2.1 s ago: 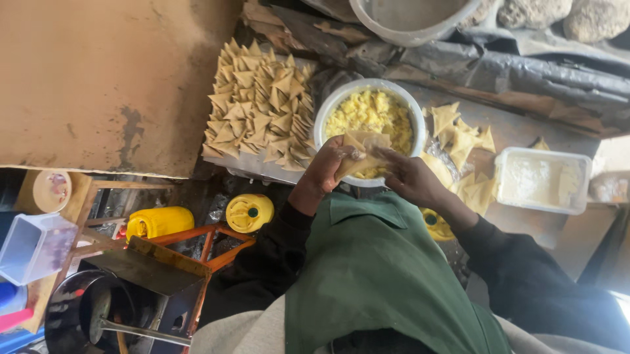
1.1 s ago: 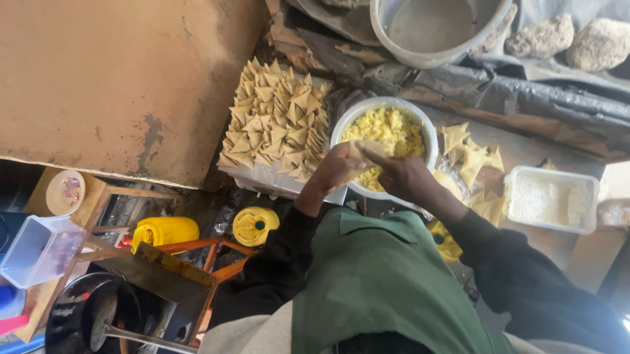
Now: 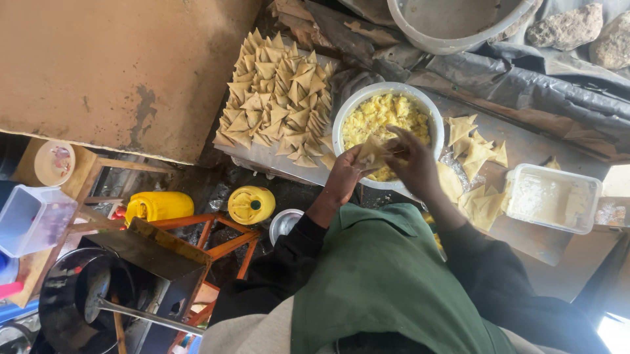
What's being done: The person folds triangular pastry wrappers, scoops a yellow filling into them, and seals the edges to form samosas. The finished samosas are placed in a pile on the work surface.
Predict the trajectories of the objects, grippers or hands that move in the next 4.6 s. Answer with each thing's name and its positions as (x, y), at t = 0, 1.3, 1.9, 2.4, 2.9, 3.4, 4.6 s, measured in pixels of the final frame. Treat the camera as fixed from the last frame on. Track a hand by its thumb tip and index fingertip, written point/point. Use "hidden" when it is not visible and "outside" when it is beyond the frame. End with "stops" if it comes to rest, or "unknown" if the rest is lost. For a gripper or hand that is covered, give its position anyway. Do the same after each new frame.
triangular samosa: (374, 152) (390, 164) (451, 189) (458, 148) stops
folded samosa pastry wrapper: (480, 207) (480, 207) (480, 207) (462, 206) (471, 200) (438, 177) (325, 187)
left hand: (373, 158)/(378, 144) (397, 175)/(392, 160) (441, 201)/(424, 159) (406, 192)/(393, 159) (423, 210)/(425, 197) (439, 193)/(445, 182) (338, 187)/(325, 175)
right hand: (384, 160)/(389, 127) (411, 173)/(412, 153) (451, 196)/(453, 188) (479, 189)/(480, 180) (478, 203)/(475, 204) (463, 189)/(470, 180) (417, 153)/(417, 142)

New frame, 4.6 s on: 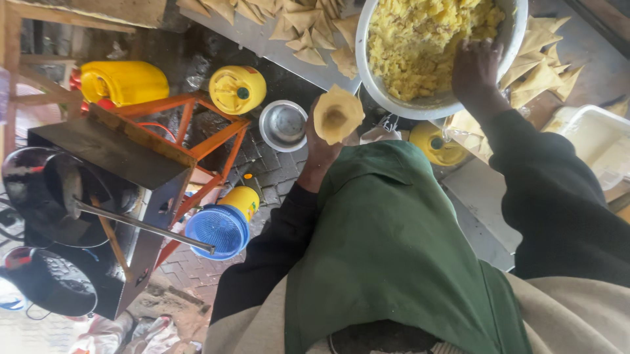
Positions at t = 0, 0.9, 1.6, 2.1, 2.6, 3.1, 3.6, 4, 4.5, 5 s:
folded samosa pastry wrapper: (337, 115) (327, 94) (347, 81) (389, 71) (427, 49) (374, 12) (354, 43) (382, 51) (423, 52) (425, 66)
metal spoon: (467, 41) (425, 71) (415, 86) (451, 62) (444, 76) (422, 73) (409, 83) (440, 68) (442, 83) (437, 85)
left hand: (355, 121)/(340, 102) (356, 107)/(339, 87) (368, 97)/(350, 69) (394, 89)/(388, 64) (433, 72)/(430, 38) (395, 54)/(391, 19) (363, 69)/(360, 48) (383, 71)/(383, 43) (423, 68)/(428, 39) (419, 80)/(426, 52)
right hand: (461, 64)/(466, 46) (445, 81)/(430, 69) (427, 93)/(422, 93) (467, 93)/(458, 66) (461, 101)/(458, 79) (445, 83)/(435, 69) (417, 88)/(409, 86) (463, 95)/(458, 68) (470, 103)/(465, 82) (468, 106)/(459, 80)

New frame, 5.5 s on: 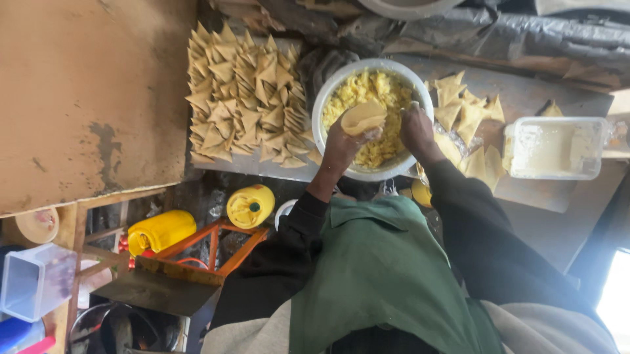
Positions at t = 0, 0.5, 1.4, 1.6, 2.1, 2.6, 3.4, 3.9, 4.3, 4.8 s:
folded samosa pastry wrapper: (363, 118) (391, 88) (406, 89) (406, 106) (449, 107) (475, 125) (459, 125) (479, 136) (466, 139) (434, 140)
metal spoon: (405, 109) hidden hidden hidden hidden hidden (415, 118) stops
left hand: (379, 132)/(374, 112) (393, 120)/(393, 96) (404, 112)/(407, 99) (407, 126)/(413, 116) (444, 108)/(451, 104) (479, 125)/(482, 115) (462, 131)/(458, 119) (474, 141)/(479, 127) (451, 142)/(459, 131) (429, 147)/(434, 133)
right hand: (406, 117)/(403, 114) (384, 123)/(379, 105) (393, 100)/(398, 86) (398, 111)/(399, 78) (460, 138)/(473, 121) (489, 143)/(489, 140) (525, 159)/(520, 163) (531, 172)/(510, 145) (486, 179)/(485, 141) (473, 153)/(472, 116)

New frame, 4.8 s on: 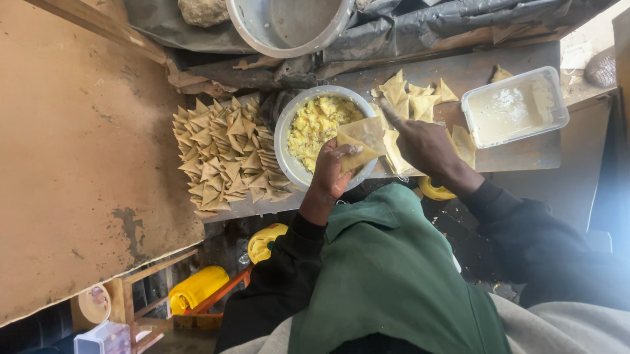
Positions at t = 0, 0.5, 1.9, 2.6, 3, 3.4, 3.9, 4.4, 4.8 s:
folded samosa pastry wrapper: (360, 143) (364, 146) (378, 156) (369, 154) (388, 167) (392, 167) (401, 168) (377, 141) (347, 170)
left hand: (357, 150)/(361, 137) (362, 156)/(364, 146) (357, 157)/(370, 146) (359, 149)/(379, 143) (387, 168)/(388, 142) (387, 163)/(393, 158) (392, 164)/(399, 156) (374, 156)/(374, 139) (356, 182)/(354, 169)
right hand: (405, 143)/(389, 112) (380, 163)/(363, 133) (388, 155)/(385, 123) (376, 177)/(370, 146) (392, 156)/(390, 126) (395, 146)/(392, 129) (403, 144)/(395, 124) (394, 152)/(397, 136) (368, 167)/(367, 145)

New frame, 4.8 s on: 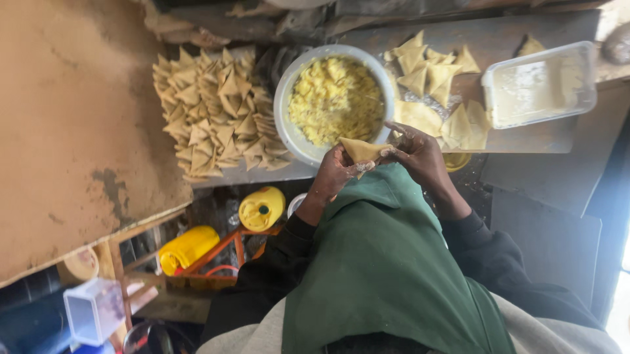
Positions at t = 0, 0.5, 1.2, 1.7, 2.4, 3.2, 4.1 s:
folded samosa pastry wrapper: (362, 150) (300, 188) (280, 158) (269, 153) (276, 145) stops
folded samosa pastry wrapper: (459, 127) (459, 127) (459, 127) (459, 129) (421, 134) (337, 161) (246, 142)
metal spoon: (374, 115) (374, 115) (374, 115) (374, 115) (374, 115) (374, 115) (366, 94)
left hand: (370, 164)/(367, 148) (308, 193)/(311, 181) (289, 160)/(280, 154) (264, 159)/(266, 155) (413, 115)/(423, 107) (339, 182)/(334, 168) (271, 142)/(255, 139)
right hand: (385, 149)/(386, 122) (320, 174)/(315, 152) (353, 190)/(336, 164) (456, 141)/(473, 131) (437, 133)/(440, 125) (342, 168)/(335, 156) (382, 110)/(374, 100)

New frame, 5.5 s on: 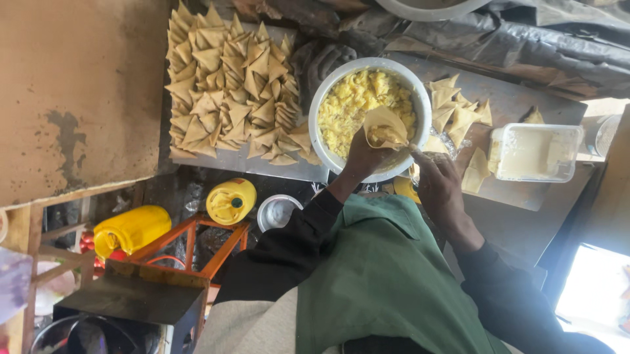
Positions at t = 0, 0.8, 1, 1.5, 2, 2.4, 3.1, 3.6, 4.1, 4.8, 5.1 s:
folded samosa pastry wrapper: (386, 129) (363, 136) (356, 134) (340, 110) (374, 82) (385, 89) (415, 116) (464, 138) (460, 148) (439, 146) (449, 148)
metal spoon: (404, 146) (395, 141) (382, 145) (412, 110) hidden hidden hidden hidden hidden hidden hidden
left hand: (398, 149)/(392, 126) (369, 151)/(363, 128) (361, 149)/(359, 128) (348, 127)/(347, 113) (377, 110)/(372, 86) (389, 112)/(386, 80) (417, 119)/(426, 113) (466, 132)/(467, 122) (466, 162)/(467, 144) (446, 157)/(444, 143) (447, 155)/(450, 138)
right hand: (423, 169)/(412, 151) (417, 155)/(404, 140) (396, 159)/(385, 142) (410, 115)/(408, 116) (374, 123)/(371, 106) (383, 103)/(384, 88) (452, 112)/(466, 91) (476, 162)/(486, 148) (473, 160)/(471, 156) (518, 152)/(526, 139) (534, 165)/(526, 151)

